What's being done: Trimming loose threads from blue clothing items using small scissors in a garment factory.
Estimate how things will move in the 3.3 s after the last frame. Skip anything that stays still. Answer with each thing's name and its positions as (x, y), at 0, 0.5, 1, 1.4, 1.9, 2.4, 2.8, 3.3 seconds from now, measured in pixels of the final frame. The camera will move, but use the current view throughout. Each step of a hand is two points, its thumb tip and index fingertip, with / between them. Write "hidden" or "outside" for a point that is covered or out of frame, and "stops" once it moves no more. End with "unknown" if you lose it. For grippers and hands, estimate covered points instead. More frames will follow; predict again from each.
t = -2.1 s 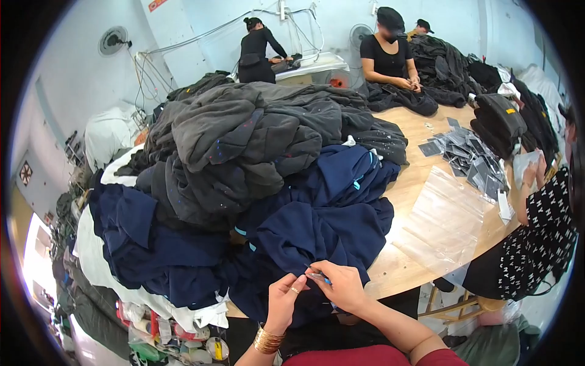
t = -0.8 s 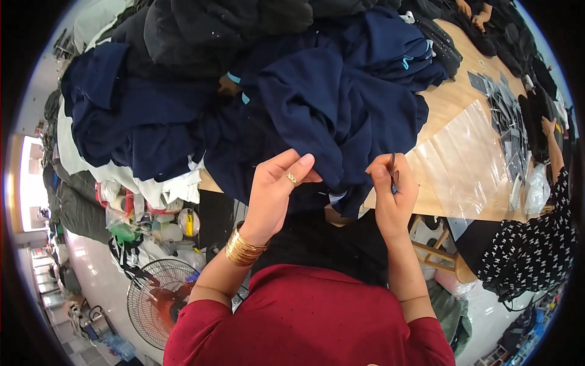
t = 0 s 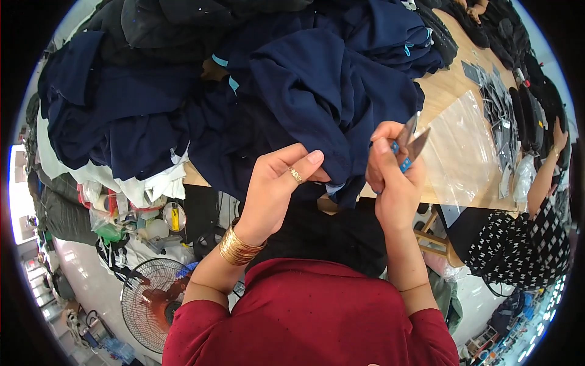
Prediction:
navy garment with blue trim: (311, 110) (304, 108) (295, 113) (295, 118) (344, 143) (352, 148) (357, 145) (343, 129)
blue-handled thread snips: (407, 149) (367, 191) (347, 189) (369, 102) (472, 143) (476, 157) (483, 156) (455, 148)
left hand: (316, 154)/(324, 170) (306, 149)/(319, 155) (250, 131)/(259, 122) (265, 73)/(254, 47) (317, 79)/(320, 99) (320, 91)/(318, 113) (325, 88)/(306, 113) (396, 165)/(396, 135)
right hand: (375, 143)/(373, 140) (323, 187)/(344, 156) (336, 187)/(332, 172) (343, 92)/(347, 88) (459, 130)/(454, 133) (464, 142)/(458, 144) (469, 145)/(462, 140) (431, 142)/(427, 143)

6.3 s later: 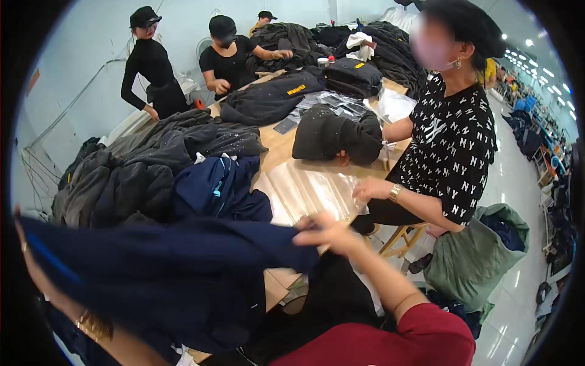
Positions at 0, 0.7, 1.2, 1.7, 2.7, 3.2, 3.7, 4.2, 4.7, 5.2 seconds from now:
navy garment with blue trim: (178, 274) (219, 282) (205, 285) (214, 277) (219, 284) (220, 288) (217, 301) (210, 299) (208, 296) (201, 295)
blue-handled thread snips: hidden (247, 194) (218, 271) (250, 246) (253, 242) (268, 238) (244, 278) (221, 242) (218, 231) (231, 247)
left hand: (30, 209)/(29, 183) (157, 314)/(157, 319) (188, 263)/(197, 261) (181, 272)/(190, 267) (185, 291)/(186, 288) (205, 292)/(189, 276) (206, 299)/(187, 284) (185, 289)/(190, 284) (182, 285)/(194, 280) (183, 288)/(196, 281)
right hand: (285, 244)/(287, 237) (239, 204)/(250, 202) (220, 274)/(213, 262) (246, 255)/(251, 243) (248, 258)/(244, 253) (257, 253)/(257, 247) (241, 280)/(225, 269) (213, 250)/(216, 252) (210, 238)/(213, 234) (227, 266)/(236, 272)

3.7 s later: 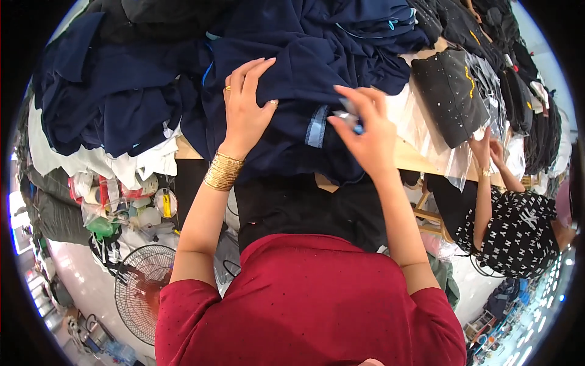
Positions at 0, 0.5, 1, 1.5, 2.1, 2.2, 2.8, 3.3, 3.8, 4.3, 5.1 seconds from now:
navy garment with blue trim: (288, 110) (292, 102) (295, 97) (296, 90) (332, 74) (332, 74) (332, 74) (317, 96) (331, 76) (322, 89) (346, 59)
blue-handled thread snips: (351, 119) (379, 67) (381, 54) (427, 96) (410, 130) (407, 138) (412, 148) (368, 108) (397, 64) (387, 147) (404, 113)
left hand: (272, 96)/(276, 62) (271, 65)/(280, 66) (277, 57)/(295, 65) (280, 62)/(302, 69) (411, 239)/(463, 211) (346, 302)/(400, 282) (428, 300)/(486, 228) (341, 181)/(352, 181) (305, 123)/(324, 126) (281, 117)/(295, 125) (332, 108)/(344, 102)
right hand: (342, 117)/(345, 90) (359, 62)/(357, 67) (364, 49)/(367, 49) (398, 102)/(391, 117) (387, 117)/(382, 110) (392, 126)/(388, 119) (394, 141)/(392, 132) (351, 105)/(354, 92) (375, 66)/(377, 71) (395, 115)/(392, 115) (382, 105)/(380, 105)

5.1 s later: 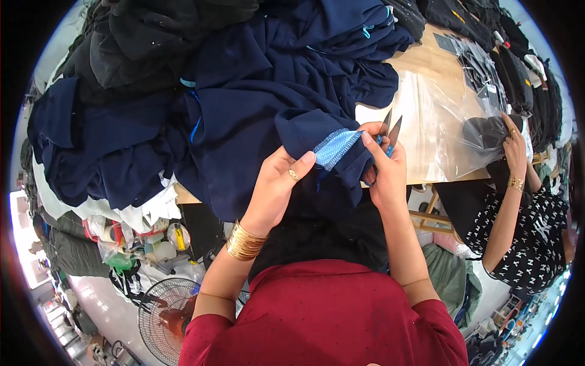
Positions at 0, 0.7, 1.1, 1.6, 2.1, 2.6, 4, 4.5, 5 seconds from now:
navy garment with blue trim: (274, 142) (275, 137) (284, 143) (282, 148) (288, 145) (288, 145) (277, 149) (278, 148) (287, 146)
blue-handled thread snips: (388, 137) (386, 177) (375, 179) (364, 184) (363, 181) (364, 179) (410, 166) (384, 182) (384, 178)
left hand: (305, 152)/(320, 138) (327, 167)/(332, 151) (331, 168)/(334, 154) (331, 172)/(337, 161) (334, 169)/(340, 163) (332, 165)/(337, 161) (313, 155)/(320, 141) (312, 155)/(318, 138) (339, 181)/(324, 135)
right hand: (361, 133)/(360, 132) (361, 173)/(370, 147) (354, 185)/(379, 156) (352, 188)/(370, 172) (350, 183)/(367, 171) (351, 181)/(368, 169) (384, 161)/(382, 156) (357, 180)/(362, 169) (354, 179)/(361, 179)

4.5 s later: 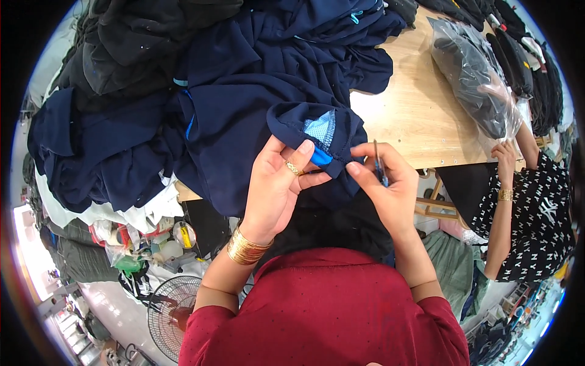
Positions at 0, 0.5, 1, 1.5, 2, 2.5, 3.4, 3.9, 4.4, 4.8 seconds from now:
blue-handled thread snips: (379, 167) (378, 162) (380, 150) (384, 182) (391, 180) (410, 141) outside (443, 165) (418, 240) (488, 268)
long white fabric strip: hidden hidden hidden hidden outside outside outside (408, 63) (408, 113) (474, 140)
left hand: (303, 142)/(310, 125) (331, 167)/(315, 122) (336, 176)/(324, 130) (339, 165)/(322, 121) (321, 177)/(302, 120) (343, 157)/(339, 149) (288, 126)/(297, 142) (319, 137)/(322, 144) (346, 156)/(346, 159) (215, 64)/(208, 55)
right hand: (352, 166)/(356, 155) (347, 165)/(355, 164) (347, 155)/(352, 157) (350, 169)/(359, 152) (362, 178)/(369, 164) (364, 140)/(368, 135) outside (416, 151)/(422, 148) (394, 224)/(395, 219) (476, 245)/(466, 228)

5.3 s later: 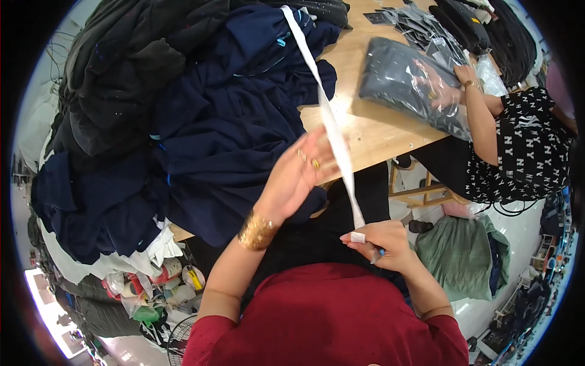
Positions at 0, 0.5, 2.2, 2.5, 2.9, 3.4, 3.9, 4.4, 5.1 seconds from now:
navy garment with blue trim: (233, 165) (233, 165) (233, 165) (233, 165) (233, 173) (224, 175) (224, 176) (225, 172) (244, 163)
blue-handled thread snips: (378, 253) (397, 188) (338, 111) (338, 112) (338, 112) (338, 112) (338, 112) (338, 112) hidden
long white fabric strip: (329, 119) (302, 108) (296, 55) stops
short white fabric strip piece: hidden hidden (309, 145) (290, 161) (215, 132) (206, 142) (236, 146) (259, 149) (350, 149)
left hand: (312, 134)/(332, 130) (310, 120)/(316, 118) (300, 145)/(311, 145) (277, 174)/(278, 159) (184, 168)/(183, 167) (173, 170)/(167, 157) (196, 177)/(195, 173) (247, 180)/(229, 143) (294, 161)/(301, 166)
right hand: (355, 244)/(350, 239) (386, 193)/(371, 188) (330, 113)/(343, 108) (284, 181)/(268, 164) (214, 146)/(219, 148) (200, 158)/(205, 147) (228, 163)/(227, 153) (247, 175)/(250, 155) (343, 114)/(332, 118)

